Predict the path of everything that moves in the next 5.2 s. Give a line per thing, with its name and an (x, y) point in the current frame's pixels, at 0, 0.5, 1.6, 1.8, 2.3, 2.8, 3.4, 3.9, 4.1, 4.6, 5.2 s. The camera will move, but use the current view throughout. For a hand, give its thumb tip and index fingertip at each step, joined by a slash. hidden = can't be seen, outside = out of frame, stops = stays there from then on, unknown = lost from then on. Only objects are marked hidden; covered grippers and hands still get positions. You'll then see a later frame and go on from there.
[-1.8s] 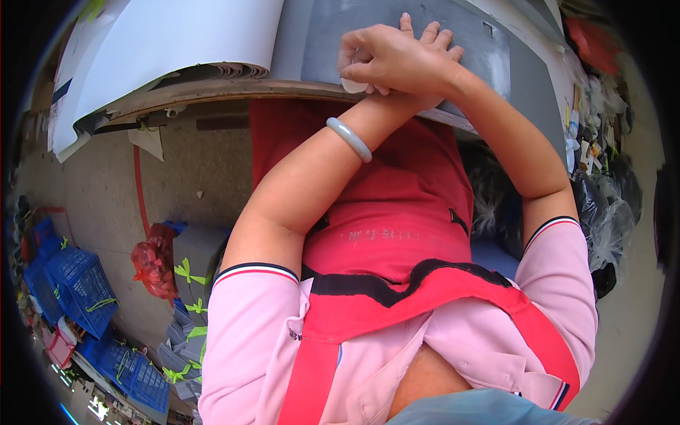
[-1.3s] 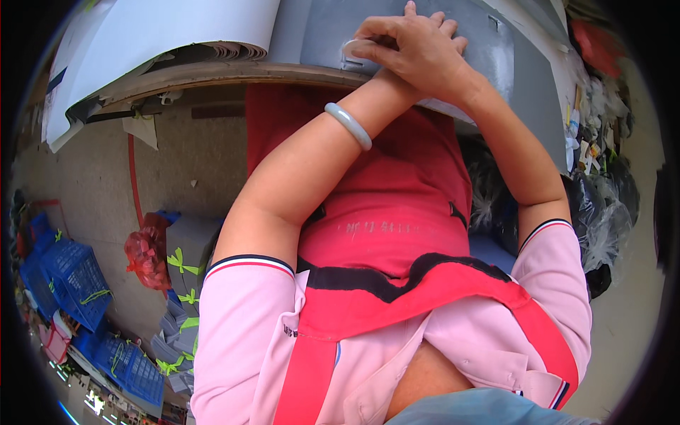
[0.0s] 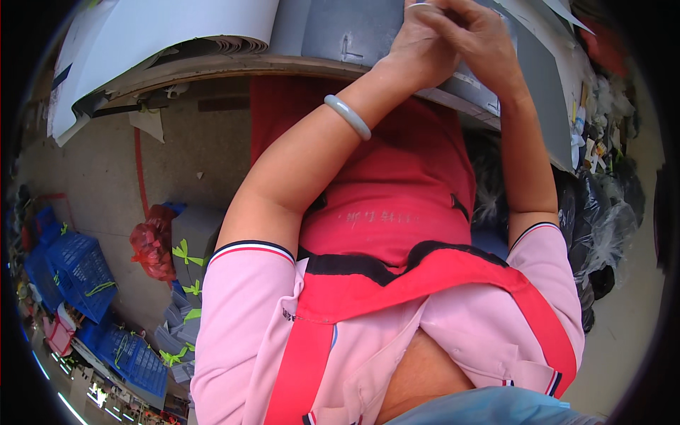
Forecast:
white tailor's chalk: (421, 6) (521, 47) hidden hidden (538, 69) (528, 58) hidden hidden hidden hidden hidden
dark gray slotted template: (382, 21) (382, 21) (451, 15) (485, 8) (483, 7) (440, 13) (412, 20) (416, 30) (418, 34) (412, 37) (413, 29)
gray sheet with white backing: (289, 27) (289, 27) (289, 27) (415, 55) (326, 13) (180, 18) outside stops
left hand: (440, 34)/(444, 22) (448, 41)/(447, 27) (454, 87)/(465, 82) (507, 98)/(509, 90) unknown
right hand: (420, 16)/(422, 15) (514, 40)/(512, 42) (521, 25)/(514, 24) (549, 36)/(542, 31) (538, 71)/(530, 61) (526, 61)/(518, 56) (500, 35)/(497, 40) (505, 36)/(504, 45) (506, 37)/(506, 48) (504, 39)/(505, 50) (501, 40)/(502, 48)

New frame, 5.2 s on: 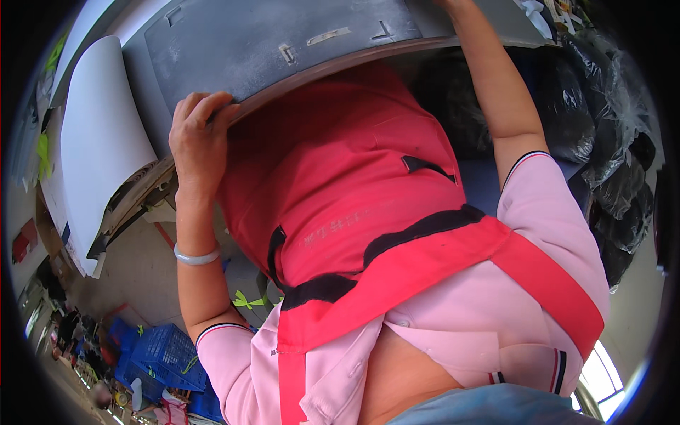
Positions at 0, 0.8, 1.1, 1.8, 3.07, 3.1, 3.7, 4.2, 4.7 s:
white tailor's chalk: hidden outside (382, 10) (397, 21) outside outside outside (176, 5) (179, 8)
left hand: (230, 107)/(226, 99) (324, 15)/(315, 13) (312, 13)/outside (312, 13)/outside (317, 18)/outside (315, 19)/outside (323, 19)/outside (328, 17)/outside (328, 16)/outside
right hand: outside outside (385, 12)/(385, 11) (393, 19)/(395, 17) outside outside outside (172, 8)/(179, 3) (173, 9)/(182, 1)

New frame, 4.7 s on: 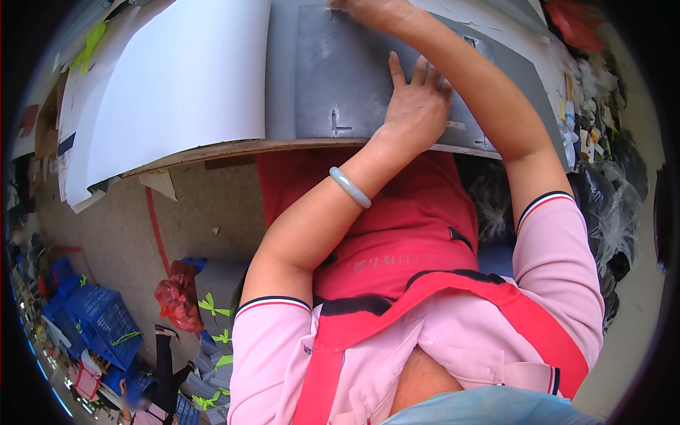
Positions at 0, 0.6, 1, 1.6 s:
white tailor's chalk: (333, 5) (342, 11) (344, 113) (338, 111)
right hand: (330, 2)/(337, 1) (341, 4)/(342, 6) (336, 97)/(340, 95) (339, 115)/(340, 101)

